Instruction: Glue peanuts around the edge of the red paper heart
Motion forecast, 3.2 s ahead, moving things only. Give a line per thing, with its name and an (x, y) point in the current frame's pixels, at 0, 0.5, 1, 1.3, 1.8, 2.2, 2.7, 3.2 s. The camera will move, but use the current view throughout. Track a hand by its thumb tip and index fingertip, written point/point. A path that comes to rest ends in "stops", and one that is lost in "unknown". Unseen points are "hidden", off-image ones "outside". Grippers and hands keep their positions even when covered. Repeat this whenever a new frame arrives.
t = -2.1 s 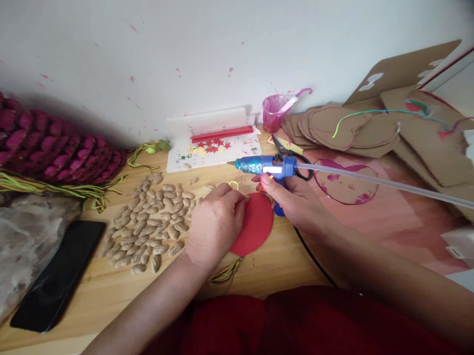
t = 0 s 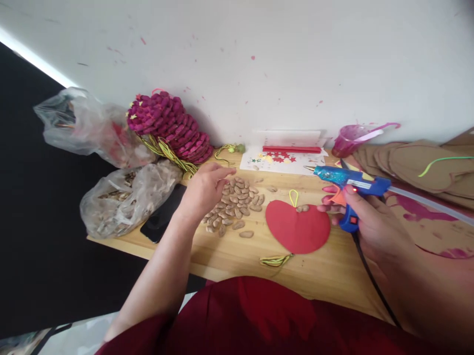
left hand: (228, 177)/(234, 175) (221, 176)/(224, 176) (224, 184)/(229, 181) (230, 192)/(232, 194) (239, 196)/(243, 195) (239, 195)/(242, 194) (241, 191)/(241, 195) (240, 189)/(237, 195)

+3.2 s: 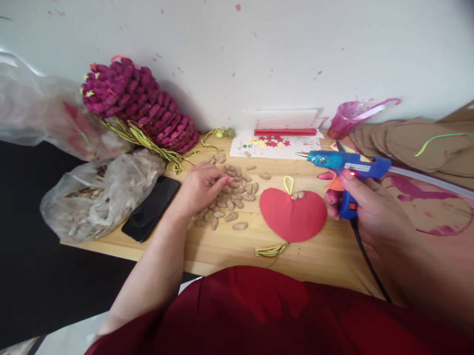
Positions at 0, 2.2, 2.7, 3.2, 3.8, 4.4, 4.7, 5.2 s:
right hand: (340, 168)/(323, 179) (331, 170)/(327, 184) (327, 174)/(329, 185) (327, 173)/(326, 180) (326, 173)/(325, 184) (328, 173)/(326, 183) stops

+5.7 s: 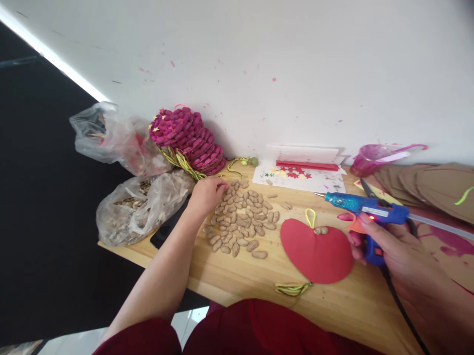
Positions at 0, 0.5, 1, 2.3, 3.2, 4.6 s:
left hand: (224, 185)/(226, 188) (228, 189)/(230, 189) (231, 186)/(242, 186) (257, 193)/(261, 193) (266, 198)/(265, 201) (306, 224)/(306, 223)

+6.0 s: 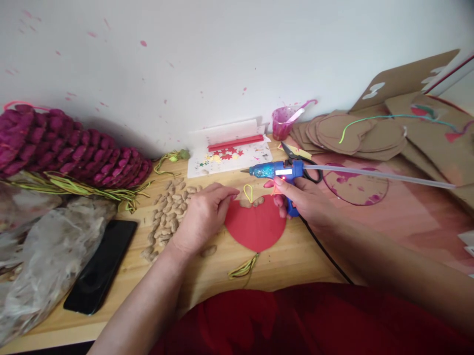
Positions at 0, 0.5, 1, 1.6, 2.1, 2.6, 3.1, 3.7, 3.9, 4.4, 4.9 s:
blue hot glue gun: (282, 172) (282, 172) (281, 172) (281, 173) (282, 172) (281, 172) (288, 171) (295, 183) (292, 189) (288, 192) (286, 191)
peanut in shell: (245, 203) (246, 203) (245, 203) (245, 204) (245, 204) (245, 204) (246, 204) (227, 186) stops
left hand: (231, 196)/(239, 196) (237, 205)/(247, 200) (235, 204)/(245, 202) (238, 204)/(246, 204) (235, 200)/(243, 199) (242, 205)/(247, 206) (242, 204)/(245, 204) (226, 187)/(225, 189) stops
right hand: (271, 176)/(270, 187) (271, 177)/(270, 187) (271, 177)/(269, 189) (271, 177)/(268, 189) (270, 177)/(268, 188) (269, 178)/(265, 187) (276, 174)/(271, 186) (283, 195)/(277, 209) (279, 202)/(275, 212) (276, 204)/(273, 215) (277, 203)/(271, 207)

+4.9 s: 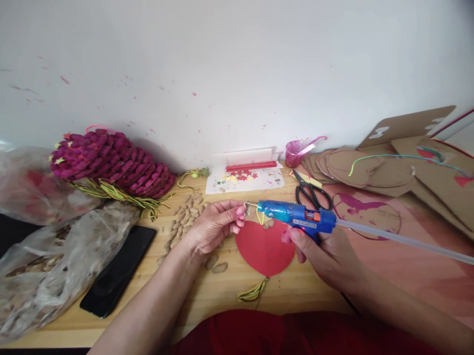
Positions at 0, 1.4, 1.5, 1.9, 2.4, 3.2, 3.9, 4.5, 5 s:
blue hot glue gun: (299, 217) (300, 214) (301, 213) (297, 223) (297, 222) (296, 220) (293, 211) (291, 205) (291, 205)
peanut in shell: (247, 208) (245, 206) (244, 205) (241, 204) (241, 204) (241, 204) (257, 224) stops
left hand: (247, 209)/(244, 209) (244, 208)/(242, 208) (242, 206)/(240, 207) (240, 204)/(236, 210) (240, 204)/(236, 209) (240, 204)/(235, 211) (254, 227)/(260, 226) (256, 228)/(260, 230) (253, 229)/(259, 231)
right hand: (290, 227)/(284, 230) (291, 225)/(292, 236) (290, 226)/(291, 238) (289, 235)/(295, 252) (288, 234)/(299, 252) (287, 233)/(300, 252) unknown

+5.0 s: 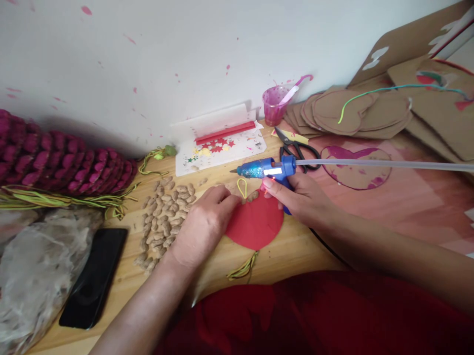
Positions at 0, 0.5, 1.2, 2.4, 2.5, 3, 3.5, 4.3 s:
blue hot glue gun: (273, 171) (272, 170) (271, 169) (265, 181) (265, 181) (266, 179) (267, 178) (282, 164)
left hand: (235, 206)/(243, 206) (232, 218)/(238, 209) (230, 217)/(237, 206) (231, 219)/(236, 213) (232, 219)/(236, 213) (236, 217)/(238, 213) (239, 218)/(239, 216) (186, 188)/(183, 197)
right hand: (263, 179)/(264, 189) (262, 178)/(265, 190) (262, 179)/(264, 189) (253, 193)/(255, 198) (254, 193)/(256, 198) (255, 193)/(257, 195) (256, 191)/(261, 193) (269, 175)/(268, 180)

